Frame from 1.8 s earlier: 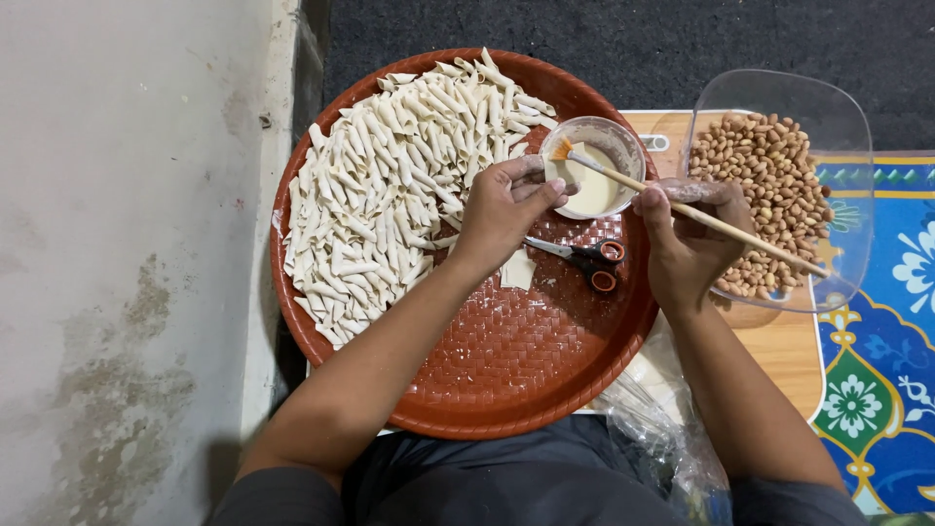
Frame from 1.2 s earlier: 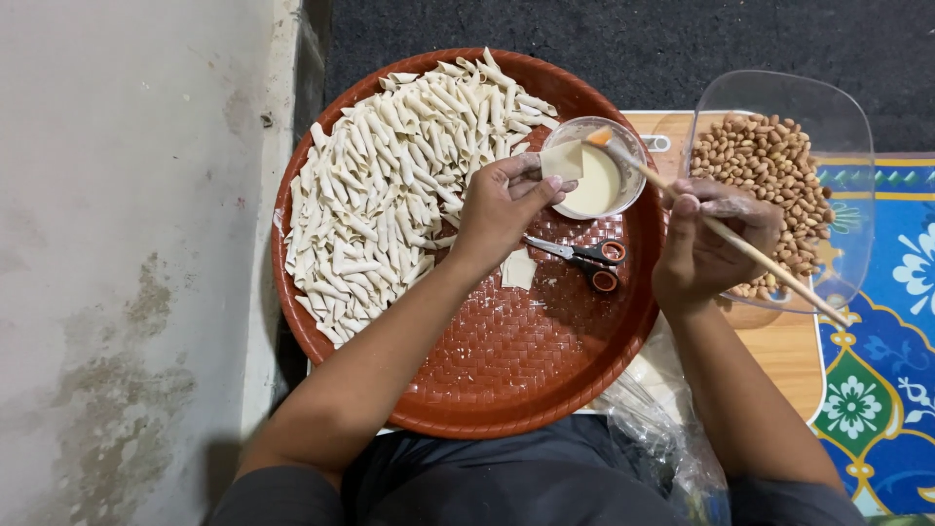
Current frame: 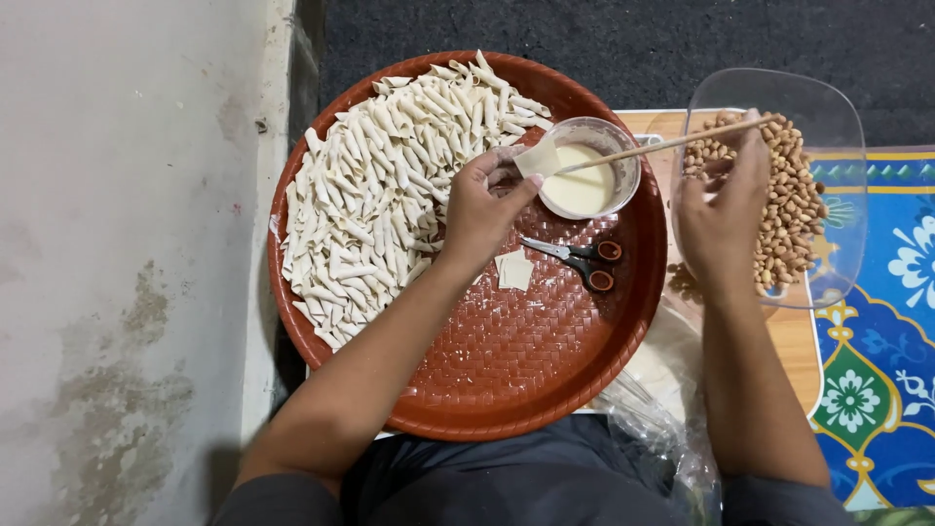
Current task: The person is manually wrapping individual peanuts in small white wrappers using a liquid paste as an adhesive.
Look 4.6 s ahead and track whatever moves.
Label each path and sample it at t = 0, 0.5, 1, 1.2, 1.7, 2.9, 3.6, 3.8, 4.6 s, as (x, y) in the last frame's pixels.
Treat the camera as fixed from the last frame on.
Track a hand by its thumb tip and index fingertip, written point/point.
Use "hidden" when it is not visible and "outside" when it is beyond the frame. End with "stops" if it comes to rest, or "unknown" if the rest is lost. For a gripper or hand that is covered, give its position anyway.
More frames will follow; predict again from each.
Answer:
small white dough wrapper: (538, 159) (540, 162) (547, 167) (555, 169) (575, 180) (581, 181) (583, 185) (583, 185) (580, 193)
left hand: (530, 181)/(519, 158) (541, 186)/(529, 150) (548, 193)/(535, 156) (552, 192)/(540, 157) (584, 209)/(561, 170) (563, 204)/(555, 165) (577, 207)/(567, 195) (568, 201)/(565, 193) (579, 213)/(566, 194)
right hand: (699, 185)/(730, 126) (697, 222)/(703, 212) (713, 199)/(704, 190) (694, 155)/(696, 148) (601, 194)/(593, 202) (597, 199)/(596, 207) (599, 193)/(599, 202) (597, 195)/(601, 205) (599, 197)/(600, 211)

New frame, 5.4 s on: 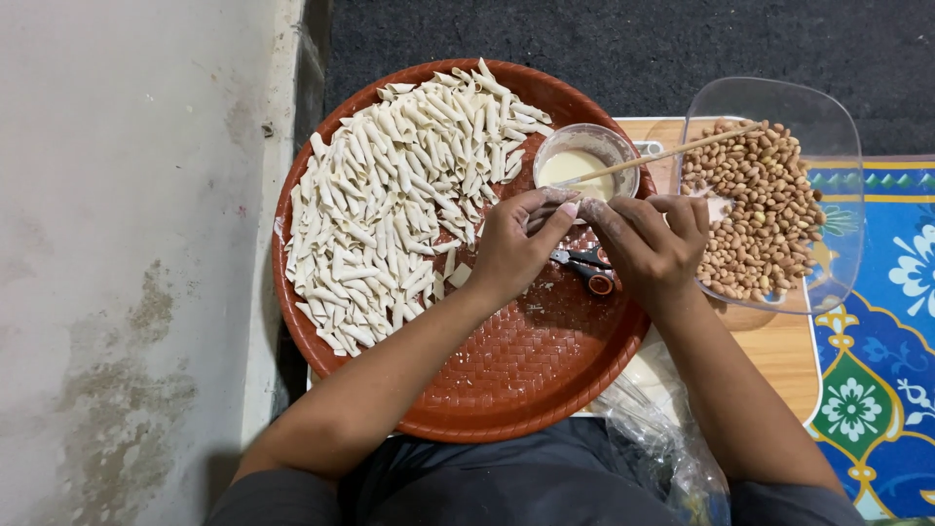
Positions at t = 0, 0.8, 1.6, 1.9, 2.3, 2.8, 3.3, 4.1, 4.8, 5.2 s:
wooden-handled brush with orange bristles: (657, 156) (657, 156) (657, 156) (657, 156) (657, 156) (657, 156) (657, 156) (663, 149) (666, 172) (664, 179)
small white dough wrapper: (579, 203) (580, 203) (586, 203) (589, 205) (584, 205) (552, 185) (449, 78) hidden hidden hidden
small white dough wrapper: hidden hidden hidden hidden hidden hidden (514, 277) (524, 274) (545, 206) (549, 171)
left hand: (579, 205)/(570, 227) (578, 216)/(576, 203) (579, 219)/(574, 215) (589, 223)/(580, 223) (594, 227)/(576, 227) (569, 202)/(559, 195) (436, 91)/(441, 75) (515, 282)/(522, 255) (528, 211)/(535, 197) (535, 170)/(530, 168)
right hand: (596, 203)/(602, 210) (600, 196)/(608, 211) (600, 207)/(602, 201) (610, 222)/(596, 209) (614, 228)/(589, 209) (644, 201)/(626, 180) (652, 189)/(681, 139) (641, 169)/(653, 140) (670, 166)/(727, 154) (670, 176)/(648, 172)

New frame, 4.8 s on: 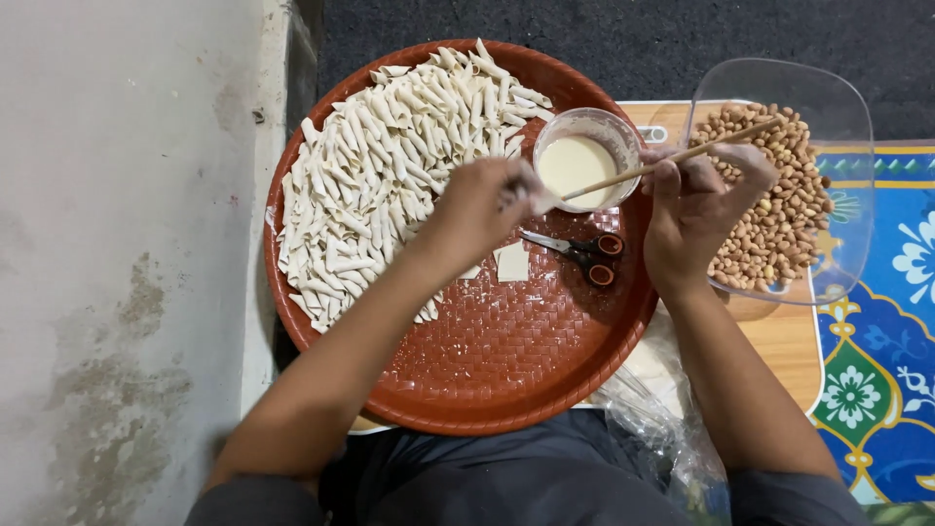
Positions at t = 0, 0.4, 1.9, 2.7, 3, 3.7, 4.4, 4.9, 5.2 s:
wooden-handled brush with orange bristles: (665, 162) (662, 170) (690, 202) (715, 213) (718, 217) (695, 210) (694, 202) (654, 130) (654, 130)
small white dough wrapper: (542, 199) (546, 163) (557, 163) (555, 154) (558, 157) (556, 160) (554, 159) (539, 149) (539, 146)
left hand: (525, 204)/(532, 190) (532, 162)/(527, 160) (543, 181)/(541, 172) (545, 180)/(538, 166) (544, 181)/(540, 167) (546, 181)/(539, 164) (545, 181)/(538, 162) (533, 164)/(523, 159) (531, 165)/(525, 158)
right hand: (669, 156)/(727, 145) (668, 167)/(646, 163) (686, 194)/(707, 192) (724, 204)/(739, 204) (723, 203)/(740, 204) (700, 195)/(721, 199) (690, 187)/(715, 197) (686, 150)/(683, 146) (738, 220)/(734, 205)

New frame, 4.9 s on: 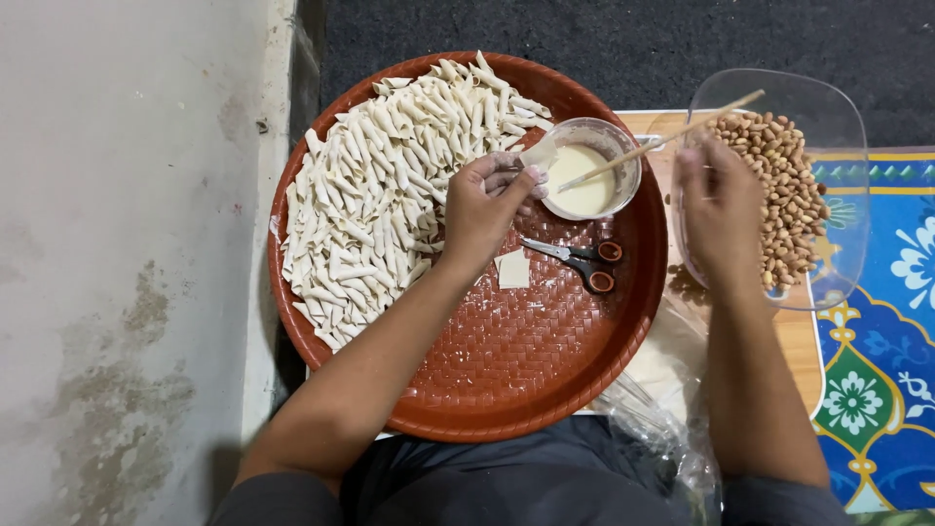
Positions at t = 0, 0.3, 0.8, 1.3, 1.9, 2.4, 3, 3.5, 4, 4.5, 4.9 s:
small white dough wrapper: (539, 156) (539, 153) (538, 153) (564, 172) (585, 179) (579, 182) (582, 185) (577, 189) (580, 189) stops
left hand: (532, 171)/(523, 166) (531, 172)/(524, 164) (532, 177)/(526, 172) (559, 197)/(551, 175) (567, 200)/(564, 194) (568, 199)/(561, 197) (577, 202)/(568, 213) (570, 194)/(567, 210) (565, 205)/(572, 209) (576, 212)/(572, 223) (573, 211)/(581, 214)
right hand: (684, 157)/(681, 153) (736, 226)/(731, 211) (712, 236)/(718, 224) (632, 196)/(638, 179) (597, 191)/(599, 196) (601, 198)/(598, 205) (599, 193)/(603, 209) (594, 199)/(598, 213) (601, 199)/(601, 204) (600, 199)/(605, 204) (606, 192)/(608, 207)

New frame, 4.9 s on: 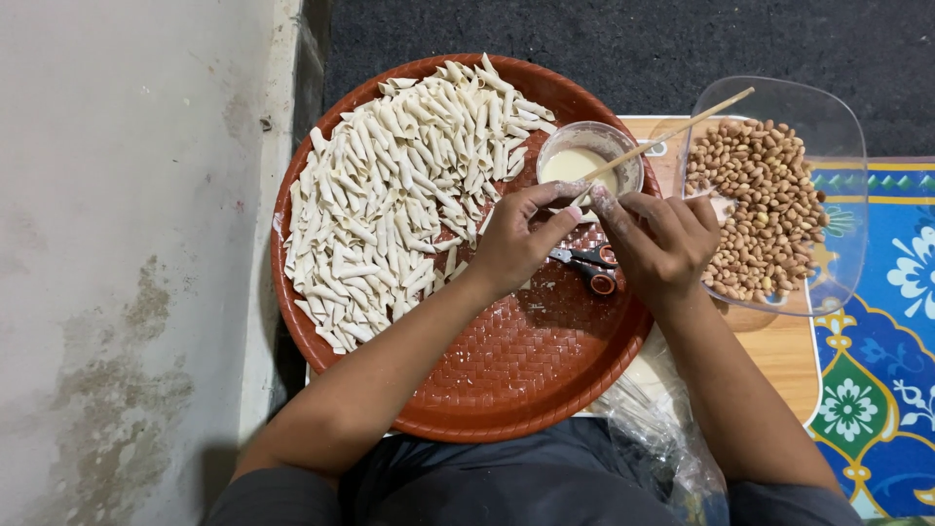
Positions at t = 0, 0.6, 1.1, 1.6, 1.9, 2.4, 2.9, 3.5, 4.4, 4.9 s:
wooden-handled brush with orange bristles: (653, 142) (653, 142) (653, 142) (653, 142) (653, 142) (653, 142) (653, 142) (653, 142) (654, 180) (732, 179)
small white dough wrapper: (584, 197) (587, 198) (587, 199) (589, 206) (587, 207) (477, 67) hidden hidden hidden hidden
small white dough wrapper: hidden hidden hidden hidden hidden (513, 272) (513, 272) (522, 274) (550, 190) (552, 181)
left hand: (577, 212)/(584, 215) (577, 218)/(578, 208) (587, 218)/(577, 213) (586, 227)/(577, 218) (583, 223)/(581, 219) (468, 70)/(480, 59) (494, 138)/(488, 140) (507, 275)/(513, 255) (534, 196)/(530, 184) (537, 194)/(535, 179)
right hand: (609, 194)/(611, 208) (605, 197)/(611, 200) (613, 216)/(597, 206) (610, 222)/(599, 219) (607, 223)/(595, 218) (697, 180)/(684, 156) (726, 250)/(731, 229) (728, 186)/(737, 192) (628, 188)/(657, 169) (705, 165)/(731, 168)

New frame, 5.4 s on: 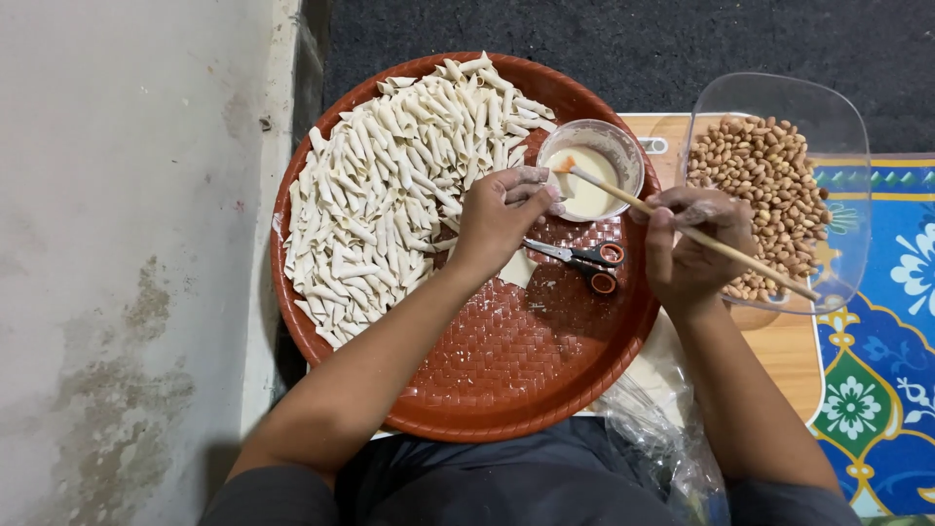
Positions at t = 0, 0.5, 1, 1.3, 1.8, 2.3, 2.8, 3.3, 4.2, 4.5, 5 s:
wooden-handled brush with orange bristles: (687, 231) (701, 246) (705, 254) (688, 240) (711, 245) (705, 257) (673, 151) (645, 127) stops
left hand: (552, 197)/(546, 178) (549, 185)/(543, 172) (548, 194)/(543, 172) (551, 195)/(545, 173) (548, 192)/(541, 172) (546, 190)/(539, 171) (540, 178)/(534, 169) (539, 189)/(536, 175) (546, 200)/(538, 181) (554, 201)/(542, 177) (573, 213)/(561, 190)
right hand: (661, 206)/(688, 211) (670, 217)/(702, 233) (682, 228)/(708, 233) (670, 215)/(697, 222) (697, 217)/(720, 225) (683, 230)/(716, 235) (680, 161)/(728, 109) (718, 231)/(709, 219) (710, 221)/(712, 224) (687, 194)/(685, 177) (595, 206)/(588, 210)

